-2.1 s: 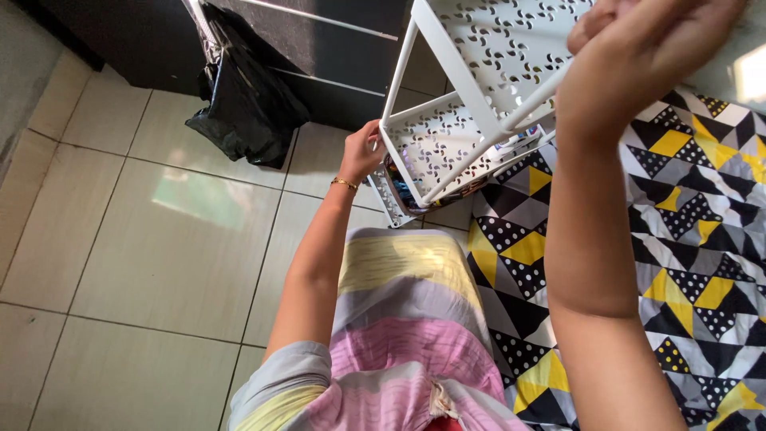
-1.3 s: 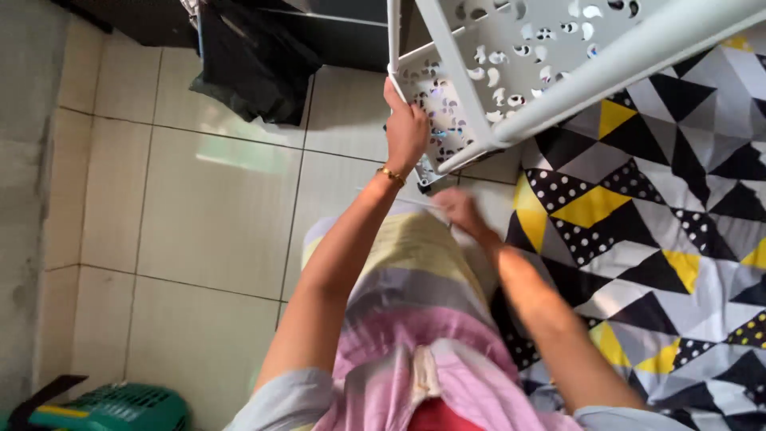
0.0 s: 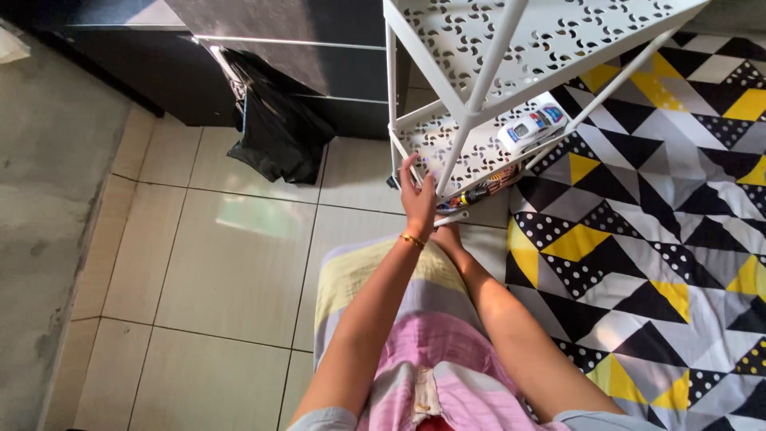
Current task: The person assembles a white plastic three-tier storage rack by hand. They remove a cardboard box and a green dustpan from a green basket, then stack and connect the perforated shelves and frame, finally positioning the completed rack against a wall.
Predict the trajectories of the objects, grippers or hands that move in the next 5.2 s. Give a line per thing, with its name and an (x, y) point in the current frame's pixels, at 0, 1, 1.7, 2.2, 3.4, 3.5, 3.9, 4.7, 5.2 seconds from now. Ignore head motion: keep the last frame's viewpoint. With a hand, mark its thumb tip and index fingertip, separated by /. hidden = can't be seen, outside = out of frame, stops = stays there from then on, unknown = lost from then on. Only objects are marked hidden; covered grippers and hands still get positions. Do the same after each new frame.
white plastic tiered storage rack: (491, 96) (489, 88) (404, 80) (404, 85) (396, 87) (393, 86) (395, 92) (500, 36) (575, 56)
white plastic rack pole: (450, 219) (454, 189) (448, 190) (443, 185) (437, 182) (437, 182) (442, 178) hidden hidden
left hand: (431, 174)/(413, 153) (444, 181)/(446, 167) (428, 171)/(427, 165) (427, 171)/(426, 165) (433, 171)/(430, 166) (435, 171)/(431, 165) (439, 172)/(433, 165) outside (434, 6)/outside
right hand: (422, 222)/(423, 212) (435, 189)/(437, 179) (442, 187)/(441, 179) (439, 183)/(440, 176) (427, 181)/(426, 177) (427, 182)/(428, 181) (433, 177)/(432, 173) (480, 173)/(459, 198) (487, 112)/(456, 128)

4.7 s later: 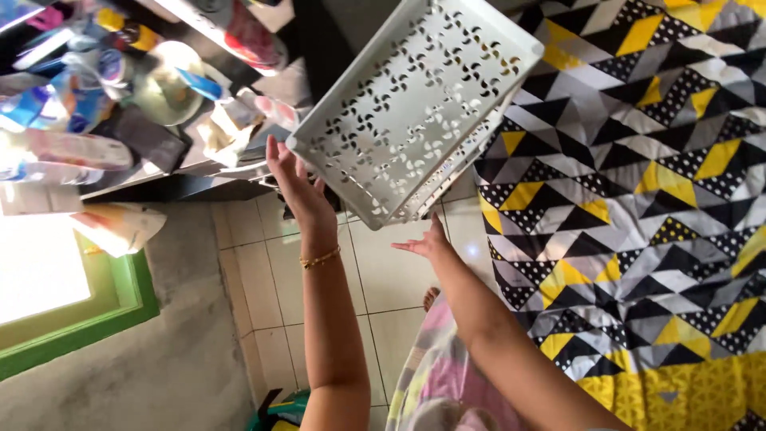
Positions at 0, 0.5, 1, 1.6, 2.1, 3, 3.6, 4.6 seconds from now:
white plastic tiered storage rack: (413, 114) (464, 135) (490, 131) (442, 126) (427, 95) (410, 41) (410, 19) (420, 38)
left hand: (292, 152)/(280, 133) (337, 153)/(330, 138) (348, 111)/(349, 91) (349, 167)/(320, 162) (321, 129)/(320, 142) (315, 62)/(301, 53) (324, 46)/(297, 13) outside
right hand: (433, 208)/(423, 229) (421, 169)/(401, 182) (425, 163)/(406, 170) (562, 73)/(528, 83) (509, 94)/(496, 104) (502, 49)/(477, 63) outside outside

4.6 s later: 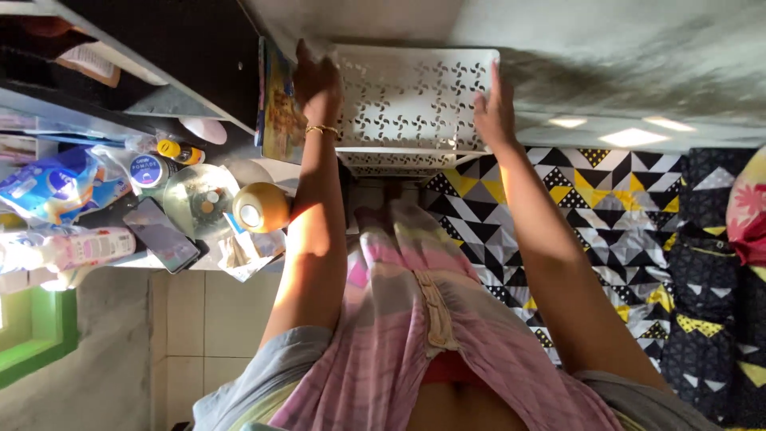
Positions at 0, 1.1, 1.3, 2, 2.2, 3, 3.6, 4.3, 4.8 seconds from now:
white plastic tiered storage rack: (407, 108) (403, 98) (403, 98) (403, 98) (403, 98) (403, 98) (403, 98) (403, 98) (468, 78)
left hand: (331, 55)/(305, 36) (343, 104)/(323, 77) (332, 133)/(315, 118) (214, 390)/(206, 361) outside/(149, 414) (59, 428)/(52, 405) (88, 339)/(85, 323) (356, 172)/(354, 162) (394, 77)/(381, 77)
right hand: (479, 90)/(495, 56) (504, 103)/(518, 87) (475, 135)/(479, 124) (310, 358)/(308, 333) (247, 406)/(244, 379) (178, 374)/(178, 350) (165, 324)/(165, 307) (393, 213)/(395, 199) (417, 83)/(414, 74)

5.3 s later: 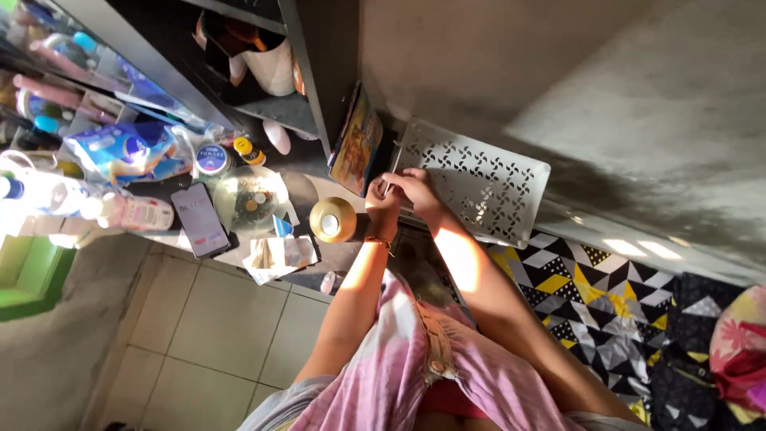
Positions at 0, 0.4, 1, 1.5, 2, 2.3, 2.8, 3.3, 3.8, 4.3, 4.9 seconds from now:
white plastic tiered storage rack: (469, 186) (464, 185) (437, 187) (445, 186) (399, 174) (399, 174) (412, 167) (421, 173) (432, 190) (436, 191) (439, 197)
small white plastic cap: hidden hidden hidden hidden (448, 176) (475, 188) (499, 171) hidden hidden hidden hidden
left hand: (394, 182)/(388, 173) (383, 180)/(375, 172) (363, 145)/(364, 134) (365, 144)/(361, 129) (442, 179)/(446, 172) (467, 200)/(476, 184) (441, 169)/(439, 141) (365, 95)/(364, 97) (391, 118)/(385, 120) (388, 120)/(382, 121) (394, 131)/(395, 139)
right hand: (386, 174)/(388, 177) (372, 172)/(376, 172) (378, 159)/(373, 158) (375, 162)/(370, 148) (454, 180)/(455, 163) (481, 189)/(480, 183) (508, 167)/(508, 165) (431, 120)/(421, 116) (400, 133)/(403, 135) (401, 137)/(402, 138) (398, 142)/(399, 144)

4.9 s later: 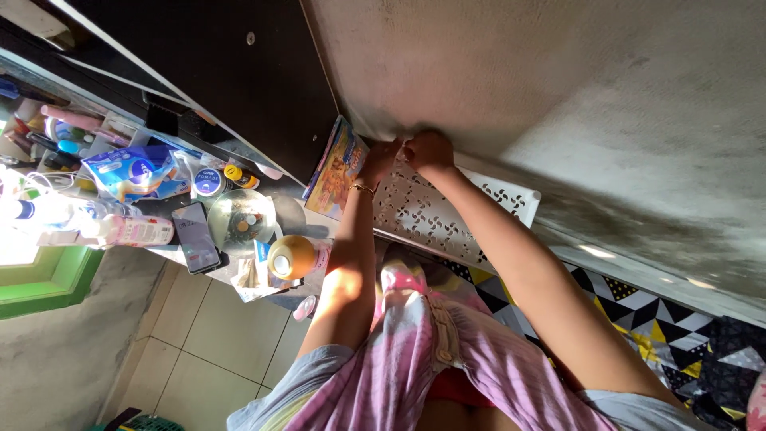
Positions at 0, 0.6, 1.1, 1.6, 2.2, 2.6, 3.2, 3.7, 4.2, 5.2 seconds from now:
white plastic tiered storage rack: (450, 210) (447, 200) (447, 208) (459, 199) (462, 202) (437, 184) (389, 168) (392, 153) (383, 146) (363, 212)
left hand: (402, 137)/(403, 143) (362, 236)/(353, 208) (368, 222)/(369, 220) (376, 213)/(378, 209) (373, 208)/(377, 206) (371, 215)/(363, 212) (420, 208)/(430, 211) (404, 161)/(393, 138) (392, 161)/(378, 133) (463, 176)/(478, 146)
right hand: (406, 150)/(408, 151) (383, 164)/(382, 140) (367, 224)/(364, 214) (373, 215)/(371, 204) (368, 215)/(368, 205) (478, 172)/(474, 166) (453, 213)/(454, 217) (462, 172)/(458, 178) (477, 153)/(471, 175) (439, 227)/(437, 215)

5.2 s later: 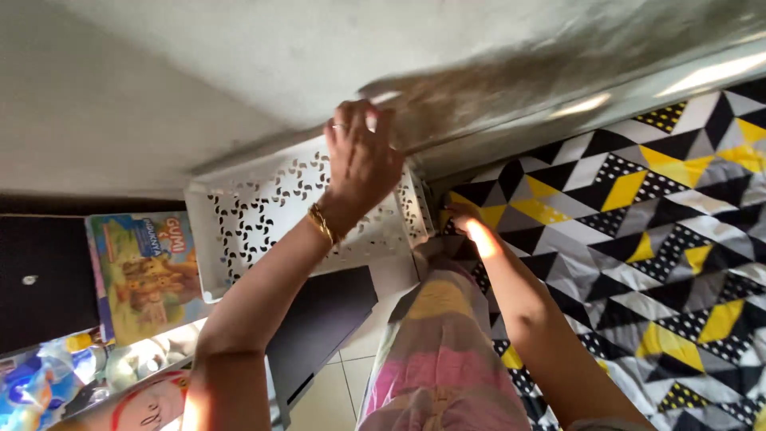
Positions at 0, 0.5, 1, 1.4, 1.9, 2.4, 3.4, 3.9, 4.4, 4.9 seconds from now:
white plastic tiered storage rack: (305, 215) (314, 224) (318, 271) (319, 275) (333, 284) (330, 276) (294, 201) (317, 186) (307, 193) (307, 193)
small white plastic cap: hidden hidden hidden hidden hidden hidden (452, 165) (418, 162) (396, 162) (388, 149)
left hand: (394, 146)/(392, 111) (468, 130)/(442, 125) (470, 213)/(411, 233) (442, 198)/(393, 219) (363, 187)/(358, 199) (323, 171)/(342, 182) (323, 191)/(291, 156) (356, 192)/(322, 164) (389, 173)/(386, 150) (386, 152)/(383, 143)
right hand: (446, 209)/(440, 200) (444, 214)/(439, 202) (439, 218)/(430, 204) (442, 218)/(431, 207) (437, 197)/(430, 195) (439, 189)/(432, 192) (455, 165)/(450, 159) (419, 152)/(421, 150) (404, 157)/(397, 154) (392, 148)/(394, 142)

